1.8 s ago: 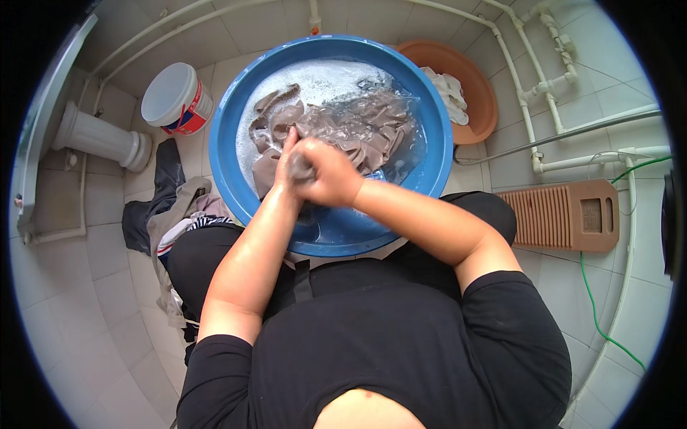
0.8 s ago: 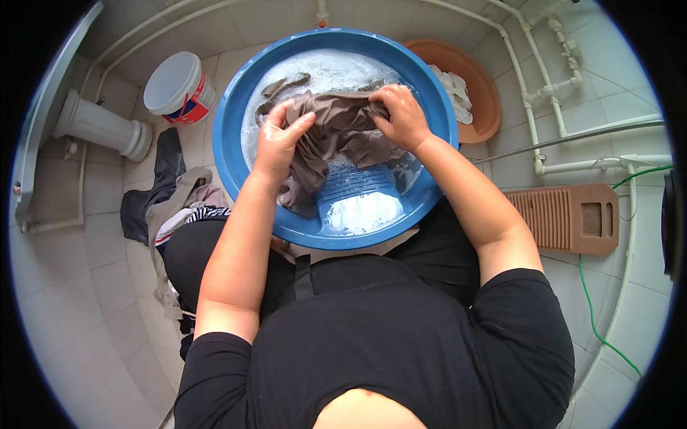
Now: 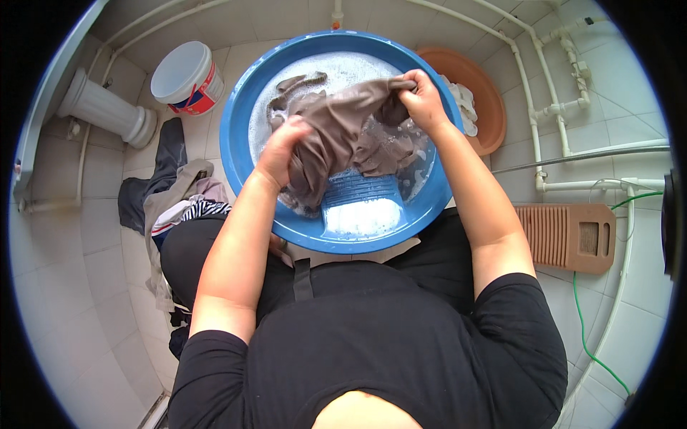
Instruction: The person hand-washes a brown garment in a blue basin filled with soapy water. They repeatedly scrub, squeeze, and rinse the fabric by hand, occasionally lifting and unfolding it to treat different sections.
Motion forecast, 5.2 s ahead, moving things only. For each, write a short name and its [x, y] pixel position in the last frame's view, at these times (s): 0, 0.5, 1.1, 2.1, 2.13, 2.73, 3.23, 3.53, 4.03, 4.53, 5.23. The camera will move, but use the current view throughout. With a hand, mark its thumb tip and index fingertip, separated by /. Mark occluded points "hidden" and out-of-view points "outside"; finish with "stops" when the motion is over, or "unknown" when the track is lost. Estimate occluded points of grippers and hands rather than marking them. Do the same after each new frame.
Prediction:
brown garment: [338, 129] [334, 134] [328, 131] [334, 137] [335, 135] [339, 138] [335, 140] [326, 137] [336, 134] stops
left hand: [309, 131]/[321, 126] [334, 152]/[327, 132] [299, 111]/[318, 109] [352, 141]/[357, 141] [360, 149]/[361, 144] [338, 133]/[343, 131] [306, 133]/[318, 133] [306, 115]/[331, 119] [316, 142]/[331, 143] [312, 146]/[330, 143] [304, 133]/[320, 133]
right hand: [399, 93]/[398, 84] [362, 115]/[358, 91] [346, 112]/[352, 109] [366, 94]/[376, 107] [374, 90]/[385, 104] [377, 123]/[388, 113] [374, 128]/[384, 120] [331, 146]/[331, 132] [318, 154]/[324, 155] [306, 171]/[315, 173] [309, 184]/[304, 163]

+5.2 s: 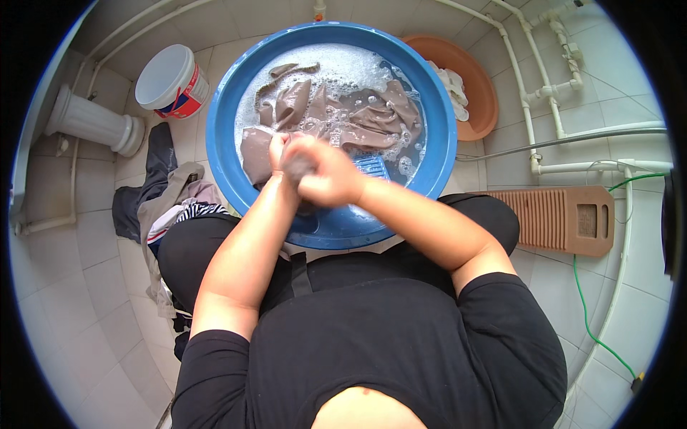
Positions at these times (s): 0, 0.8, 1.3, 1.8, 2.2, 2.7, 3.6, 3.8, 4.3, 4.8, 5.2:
brown garment: [324, 129] [321, 148] [340, 137] [339, 134] [346, 144] [363, 150] [347, 90] [334, 44] outside [346, 105] [343, 123]
left hand: [292, 128]/[309, 127] [293, 154]/[285, 141] [375, 219]/[389, 203] [296, 157]/[275, 128] [314, 185]/[311, 178] [349, 130]/[345, 123] [219, 16]/[234, 10] [179, 6]/outside unknown
right hand: [299, 180]/[292, 159] [351, 140]/[345, 116] [410, 104]/[405, 96] [373, 173]/[369, 162] [375, 169]/[393, 172] [428, 96]/[407, 87] [435, 58]/[424, 49] outside unknown

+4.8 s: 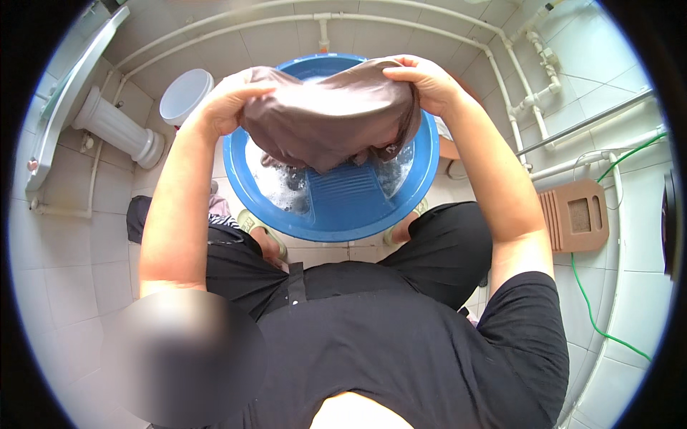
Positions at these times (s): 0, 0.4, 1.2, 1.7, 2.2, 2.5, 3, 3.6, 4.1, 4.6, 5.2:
brown garment: [331, 116] [335, 139] [331, 147] [320, 159] [314, 156] [323, 153] [346, 141] [336, 150] [327, 137] [334, 130] [335, 146]
left hand: [273, 82]/[276, 79] [300, 137]/[301, 129] [286, 176]/[283, 164] [286, 188]/[292, 191] [287, 176]/[277, 176] [298, 202]/[291, 193] [290, 119]/[308, 133] [345, 134]/[338, 117] [318, 108]/[332, 114] [310, 138]/[323, 141] [304, 144]/[322, 138]
right hand: [386, 67]/[378, 64] [385, 134]/[386, 134] [410, 145]/[405, 150] [366, 156]/[376, 152] [342, 139]/[352, 135] [370, 114]/[369, 119] [413, 135]/[400, 135] [365, 137]/[374, 136] [337, 127]/[343, 117] [311, 139]/[319, 146] [287, 181]/[292, 181]

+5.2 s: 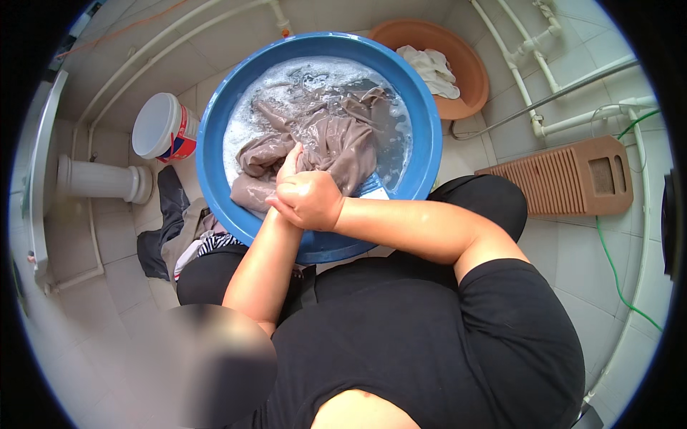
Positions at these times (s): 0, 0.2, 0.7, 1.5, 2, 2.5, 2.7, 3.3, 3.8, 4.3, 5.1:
brown garment: [320, 148] [308, 154] [306, 156] [314, 144] [317, 154] [323, 150] [315, 159] [320, 148] [307, 137] [309, 146] [318, 162]
left hand: [285, 153]/[302, 142] [295, 139]/[321, 137] [285, 156]/[295, 152] [297, 156]/[313, 158] [284, 146]/[302, 146] [287, 154]/[285, 153] [289, 155]/[287, 152] [290, 156]/[286, 152] [278, 146]/[289, 137] [287, 163]/[302, 159] [323, 201]/[329, 206]
right hand: [275, 204]/[281, 201] [306, 125]/[321, 134] [278, 232]/[283, 221] [297, 180]/[300, 180] [336, 103]/[341, 118] [380, 94]/[372, 96] [355, 96]/[354, 108] [363, 122]/[376, 123] [296, 159]/[295, 161] [287, 190]/[300, 192] [356, 141]/[373, 157]

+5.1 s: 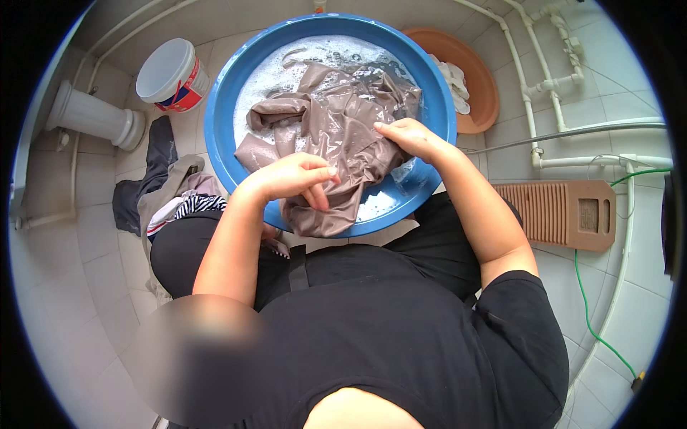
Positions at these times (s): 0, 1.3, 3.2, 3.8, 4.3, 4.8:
brown garment: [335, 137] [326, 127] [331, 152] [341, 141] [331, 121] [334, 127]
left hand: [336, 175]/[338, 182] [298, 118]/[316, 119] [327, 178]/[304, 178] [330, 150]/[312, 120] [283, 120]/[299, 115] [298, 142]/[318, 137]
right hand: [375, 127]/[386, 146] [332, 143]/[324, 130] [345, 135]/[348, 135] [384, 86]/[380, 80] [295, 177]/[309, 165] [294, 179]/[311, 180]

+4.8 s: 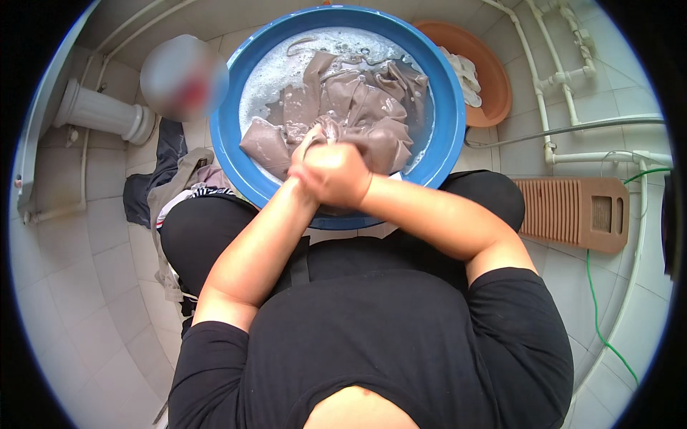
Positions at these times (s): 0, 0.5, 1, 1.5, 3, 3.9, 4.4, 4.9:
brown garment: [338, 118] [337, 125] [343, 121] [337, 134] [338, 120] [331, 130] [380, 86] [333, 107]
left hand: [302, 133]/[323, 129] [334, 122]/[350, 122] [305, 117]/[314, 122] [362, 181]/[359, 191] [304, 123]/[315, 129] [300, 113]/[289, 107] [302, 138]/[299, 139] [293, 131]/[288, 130]
right hand: [296, 170]/[314, 171] [327, 114]/[340, 126] [295, 184]/[308, 176] [350, 153]/[368, 143] [292, 189]/[301, 178] [349, 195]/[325, 148] [448, 50]/[443, 40] [334, 100]/[330, 80]

